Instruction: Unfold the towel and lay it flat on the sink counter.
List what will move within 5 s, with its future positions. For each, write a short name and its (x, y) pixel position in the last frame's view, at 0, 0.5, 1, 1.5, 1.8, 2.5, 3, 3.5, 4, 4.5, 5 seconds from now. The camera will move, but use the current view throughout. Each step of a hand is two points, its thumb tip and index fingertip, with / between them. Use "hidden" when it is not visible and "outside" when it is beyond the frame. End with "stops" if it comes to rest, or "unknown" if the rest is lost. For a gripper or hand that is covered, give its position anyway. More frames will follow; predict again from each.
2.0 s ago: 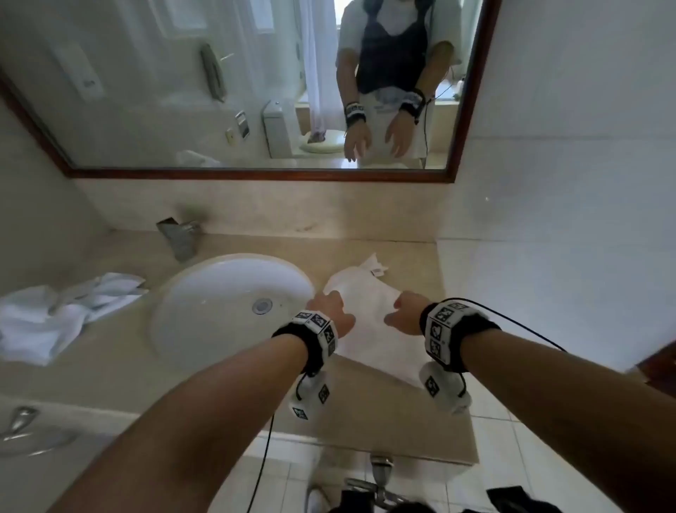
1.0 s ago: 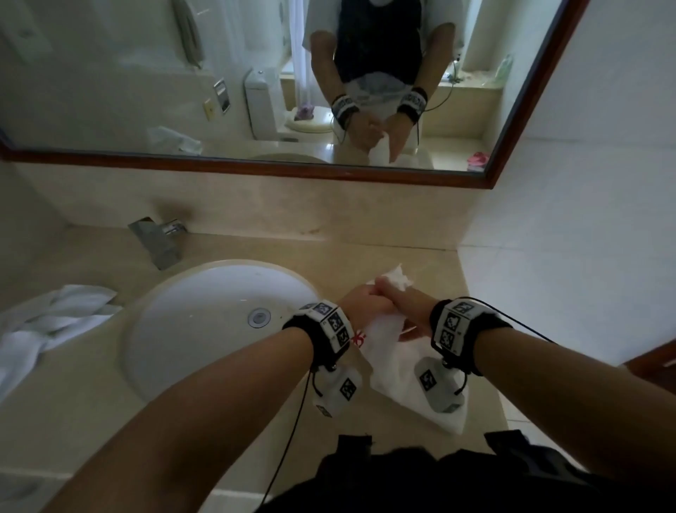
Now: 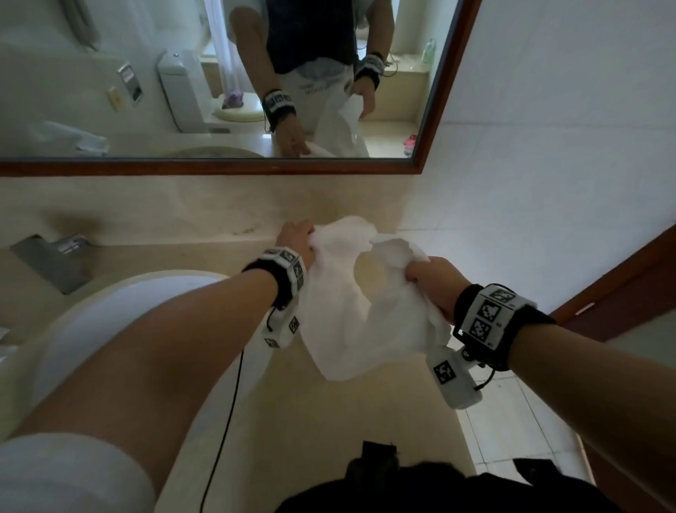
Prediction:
white towel with red logo: (354, 312) (352, 322) (363, 344) (369, 434) (369, 459) (340, 383) (333, 325) (333, 312) (330, 324) (344, 346) (344, 325)
left hand: (314, 245)/(309, 234) (344, 339)/(343, 341) (362, 372)/(357, 352) outside outside (319, 327)/(319, 309) (302, 251)/(291, 244) (284, 230)/(279, 232) (302, 253)/(303, 251) (350, 299)/(344, 270) (319, 255)/(324, 242)
right hand: (409, 275)/(402, 281) (378, 301)/(377, 308) (419, 406)/(412, 396) outside (438, 512)/outside (333, 326)/(336, 335) (348, 268)/(367, 268) (360, 238)/(361, 231) (339, 266)/(351, 276) (362, 299)/(374, 298) (369, 244)/(385, 250)

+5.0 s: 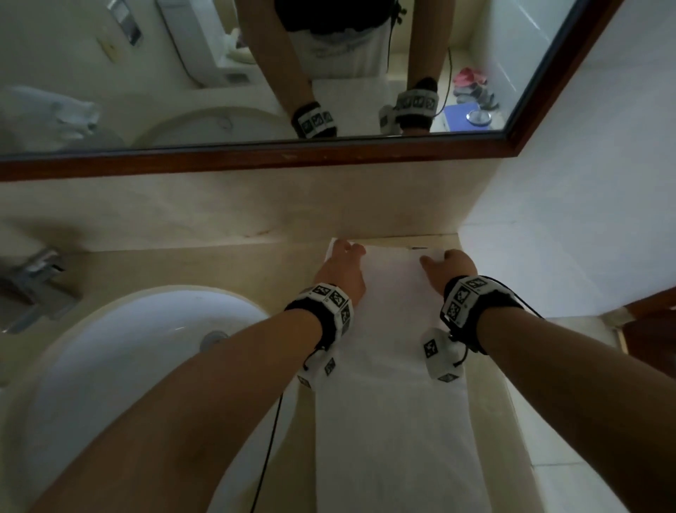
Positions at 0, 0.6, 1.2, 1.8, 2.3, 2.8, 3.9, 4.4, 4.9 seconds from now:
left hand: (355, 270)/(361, 249) (338, 238)/(328, 242) (335, 254)/(327, 234) (382, 294)/(385, 256) (385, 323)/(371, 274) (385, 377)/(383, 322) (378, 328)/(361, 287) (391, 382)/(372, 328) outside/(390, 467)
right hand: (424, 255)/(445, 258) (424, 254)/(428, 266) (432, 248)/(431, 259) (375, 279)/(393, 254) (370, 279)/(391, 247) (368, 280)/(387, 247) (383, 289)/(403, 257) (389, 361)/(411, 319) (398, 495)/(411, 429)

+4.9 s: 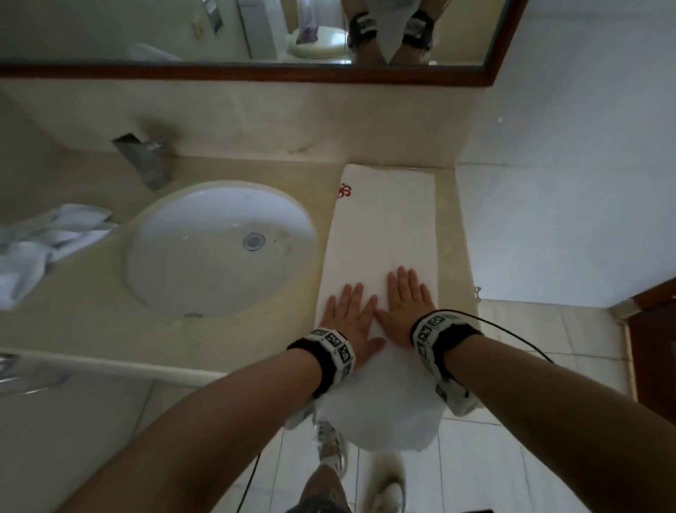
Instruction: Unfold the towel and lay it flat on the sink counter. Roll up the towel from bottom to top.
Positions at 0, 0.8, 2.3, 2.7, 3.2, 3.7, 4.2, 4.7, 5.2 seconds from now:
white towel with red logo: (380, 291) (380, 291) (381, 292) (381, 298) (378, 303) (375, 306) (372, 309) (369, 312) (368, 314)
left hand: (381, 338)/(372, 296) (348, 417)/(347, 362) (326, 457)/(316, 449) (304, 474)/(306, 471) (292, 474)/(298, 470) (292, 469)/(299, 466) (302, 469)/(293, 477) (299, 469)/(293, 480) (304, 474)/(297, 486)
right hand: (375, 309)/(392, 276) (373, 411)/(402, 365) (400, 464)/(428, 445) (394, 473)/(405, 449) (384, 477)/(387, 456) (387, 495)/(392, 487) outside outside outside

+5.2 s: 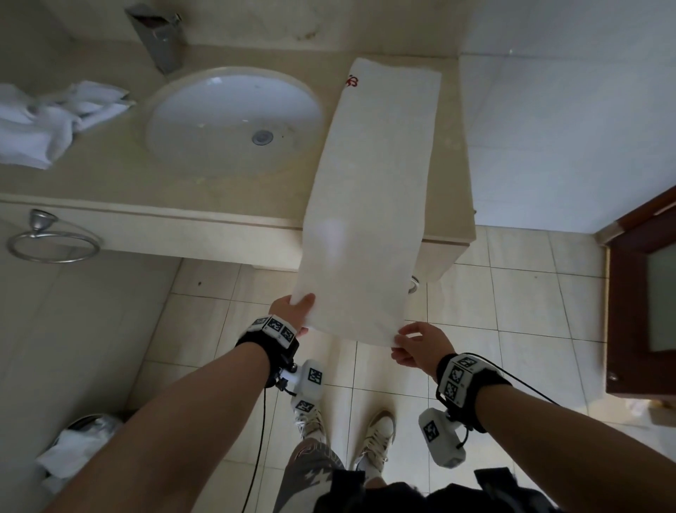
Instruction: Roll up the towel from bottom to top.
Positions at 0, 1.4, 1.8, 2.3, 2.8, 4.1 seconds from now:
white towel with red logo: (370, 199) (365, 198) (363, 198) (360, 196) (359, 196) (360, 187)
left hand: (315, 293)/(309, 305) (306, 290)/(299, 304) (301, 288)/(292, 307) (292, 291)/(284, 306) (284, 303)/(270, 314) (282, 305)/(282, 307)
right hand: (396, 338)/(401, 335) (376, 338)/(378, 331) (375, 325)/(378, 331) (373, 333)/(379, 321) (380, 331)/(387, 327) (393, 315)/(393, 319)

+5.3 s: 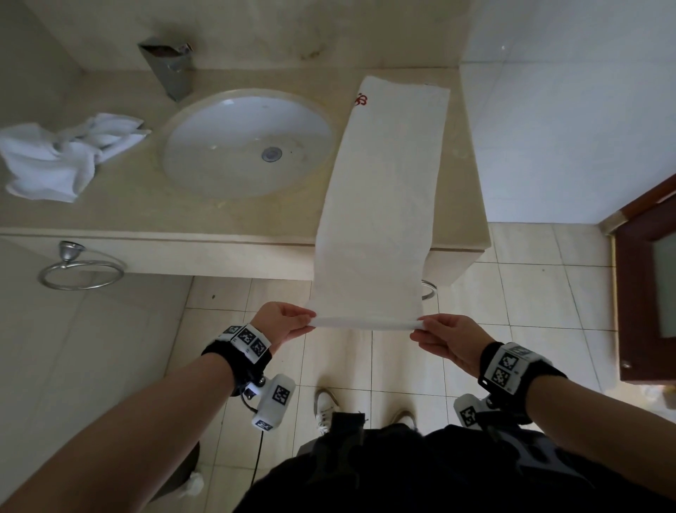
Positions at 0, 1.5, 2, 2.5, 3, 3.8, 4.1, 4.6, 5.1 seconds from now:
left hand: (310, 320)/(314, 315) (319, 291)/(322, 299) (324, 293)/(320, 294) (326, 300)/(329, 297) (326, 303)/(327, 296) (330, 306)/(330, 304) (327, 314)/(326, 309) (327, 320)/(329, 312) (335, 308)/(336, 310)
right hand: (423, 320)/(414, 322) (427, 311)/(426, 316) (428, 308)/(425, 305) (428, 316)/(424, 312) (432, 315)/(428, 317) (429, 317)/(425, 319) (431, 317)/(427, 319) (430, 318)/(430, 323) (429, 321)/(431, 325)

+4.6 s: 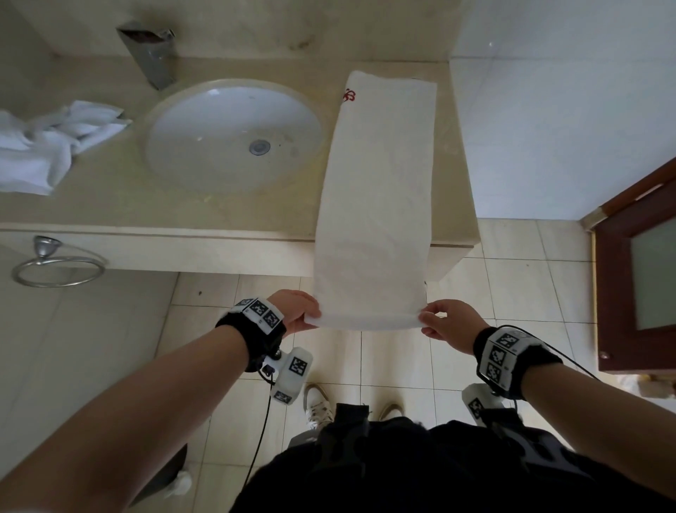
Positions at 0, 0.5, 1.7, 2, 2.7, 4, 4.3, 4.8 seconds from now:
white towel with red logo: (376, 201) (377, 200) (377, 197) (378, 194) (376, 193) (378, 188) stops
left hand: (317, 317)/(320, 308) (326, 305)/(327, 306) (319, 298)/(322, 294) (317, 301)/(320, 297) (316, 293)/(317, 295) (313, 282)/(324, 275) (324, 290)/(330, 280) (317, 285)/(316, 278)
right hand: (421, 313)/(420, 319) (420, 317)/(422, 320) (423, 307)/(420, 310) (422, 306)/(406, 294) (416, 300)/(418, 299) (420, 293)/(416, 287) (413, 296)/(406, 286) (413, 289)/(415, 278)

